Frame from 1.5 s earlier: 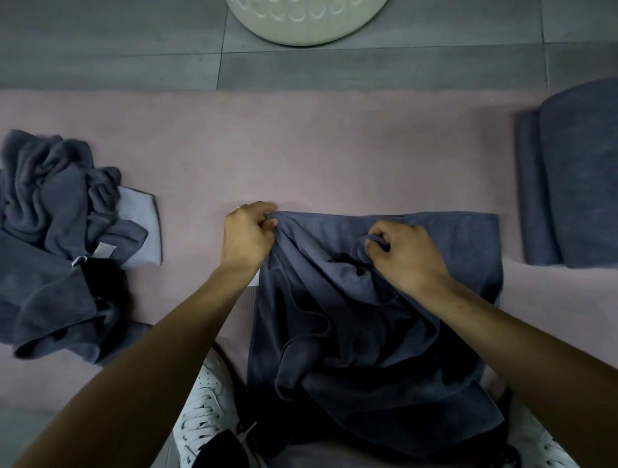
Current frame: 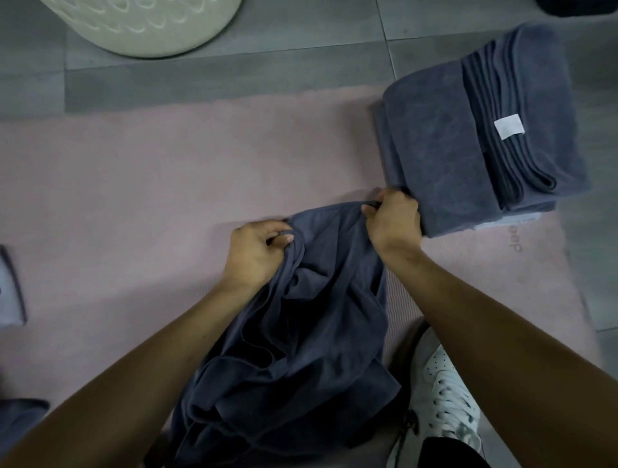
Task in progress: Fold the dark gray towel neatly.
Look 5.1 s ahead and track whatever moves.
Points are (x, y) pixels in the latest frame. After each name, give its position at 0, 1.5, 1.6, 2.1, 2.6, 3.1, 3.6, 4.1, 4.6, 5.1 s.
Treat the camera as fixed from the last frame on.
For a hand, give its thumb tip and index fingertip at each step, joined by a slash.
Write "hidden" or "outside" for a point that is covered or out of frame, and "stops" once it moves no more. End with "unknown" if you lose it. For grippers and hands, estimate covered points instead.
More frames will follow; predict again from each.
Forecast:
dark gray towel: (299, 338) hidden hidden hidden hidden outside (229, 323) (252, 276) (262, 275) (273, 268)

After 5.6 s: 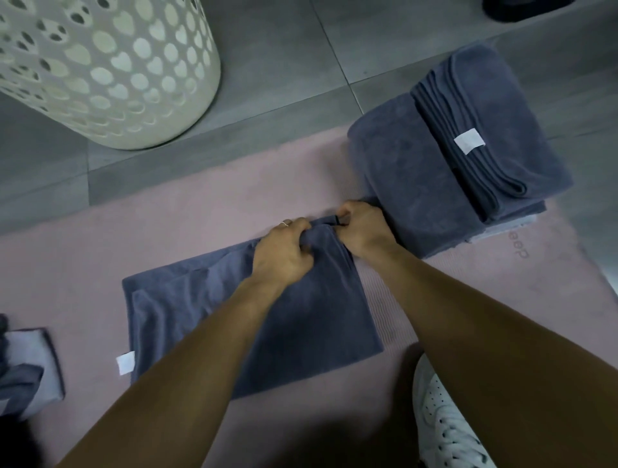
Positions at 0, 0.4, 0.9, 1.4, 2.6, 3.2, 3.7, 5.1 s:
dark gray towel: (270, 314) (268, 312) (268, 312) (271, 315) outside outside hidden hidden
left hand: (306, 248)/(309, 234) (314, 231)/(322, 226) (314, 224)/(320, 223) (321, 227)/(321, 216) outside unknown
right hand: (334, 225)/(338, 219) (334, 222)/(333, 220) (339, 221)/(333, 219) (342, 220)/(333, 220) outside outside unknown

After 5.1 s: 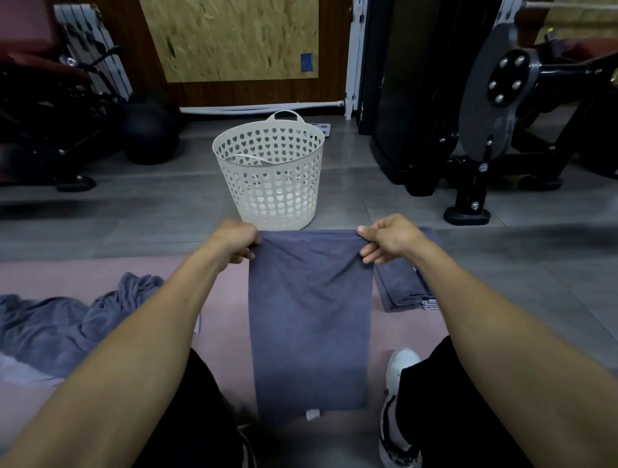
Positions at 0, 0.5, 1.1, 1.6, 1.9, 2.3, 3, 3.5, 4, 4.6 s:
dark gray towel: (311, 323) (309, 213) (313, 350) (315, 373) (313, 366) stops
left hand: (254, 242)/(257, 238) (255, 217)/(260, 208) (263, 386)/(276, 377) (267, 379)/(275, 374) (267, 349)/(275, 344) (273, 344)/(278, 337) (288, 340)/(286, 335) (281, 335)/(282, 333) (307, 353)/(304, 337) (296, 424)/(292, 397)
right hand: (357, 228)/(363, 241) (352, 218)/(352, 213) (365, 366)/(371, 366) (357, 371)/(362, 376) (349, 339)/(350, 342) (343, 333)/(345, 336) (339, 336)/(342, 334) (344, 331)/(345, 329) (333, 369)/(337, 351) (337, 427)/(338, 397)

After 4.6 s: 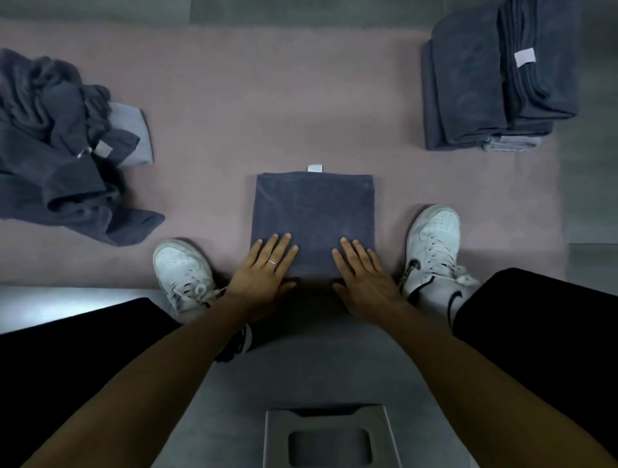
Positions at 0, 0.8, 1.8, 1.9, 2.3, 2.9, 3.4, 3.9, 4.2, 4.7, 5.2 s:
dark gray towel: (313, 222) (313, 218) (310, 230) (316, 229) (321, 230) (315, 236) (336, 213) (489, 164) (534, 137) (475, 73) (499, 67)
left hand: (289, 282)/(285, 251) (271, 255)/(283, 223) (255, 222)/(257, 205) (275, 219)/(274, 201) (311, 237)/(309, 207) (293, 242)/(306, 196) (311, 225)/(316, 194) (449, 145)/(373, 73) (562, 103)/(503, 102) (507, 27)/(473, 30) (487, 59)/(469, 1)
right hand: (337, 288)/(341, 254) (356, 297)/(351, 258) (362, 219)/(361, 211) (361, 218)/(362, 211) (340, 220)/(347, 199) (345, 238)/(345, 224) (359, 231)/(361, 194) (533, 181)/(560, 166) (586, 160)/(605, 135) (602, 79)/(595, 72) (533, 78)/(534, 90)

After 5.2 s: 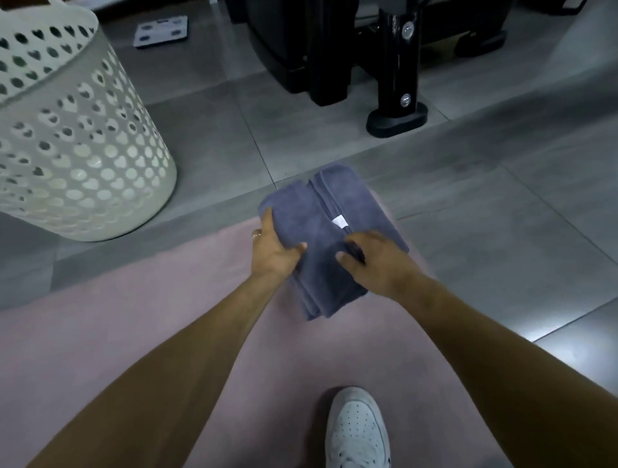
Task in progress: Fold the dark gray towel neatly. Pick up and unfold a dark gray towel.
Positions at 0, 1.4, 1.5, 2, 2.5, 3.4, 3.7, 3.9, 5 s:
dark gray towel: (314, 246) (313, 255) (313, 255) (285, 258) stops
left hand: (303, 241)/(266, 207) (315, 252)/(319, 211) (304, 251)/(312, 212) (140, 314)/(172, 297) outside outside outside unknown
right hand: (340, 253)/(350, 257) (353, 304)/(334, 268) (350, 295)/(336, 282) (264, 283)/(242, 281) outside outside outside outside unknown

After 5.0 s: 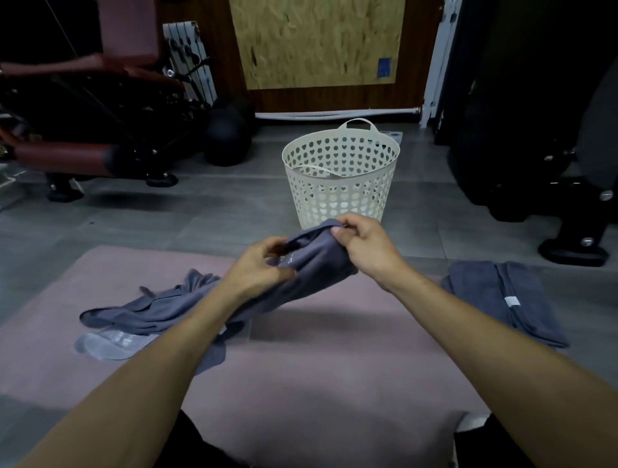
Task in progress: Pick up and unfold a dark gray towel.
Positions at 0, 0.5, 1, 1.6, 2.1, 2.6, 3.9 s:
dark gray towel with white logo: (285, 280) (339, 288) (379, 275) (397, 289) (408, 309) (425, 313) (385, 298)
left hand: (297, 272)/(297, 244) (338, 260)/(344, 255) (328, 260)/(326, 262) (373, 273)/(373, 277) (405, 257)/(395, 242) (378, 236)/(381, 236) (342, 233)/(341, 245)
right hand: (335, 228)/(328, 234) (364, 281)/(361, 239) (415, 261)/(408, 240) (438, 242)/(429, 231) (422, 256)/(407, 245) (416, 246)/(419, 263) (396, 252)/(402, 258)

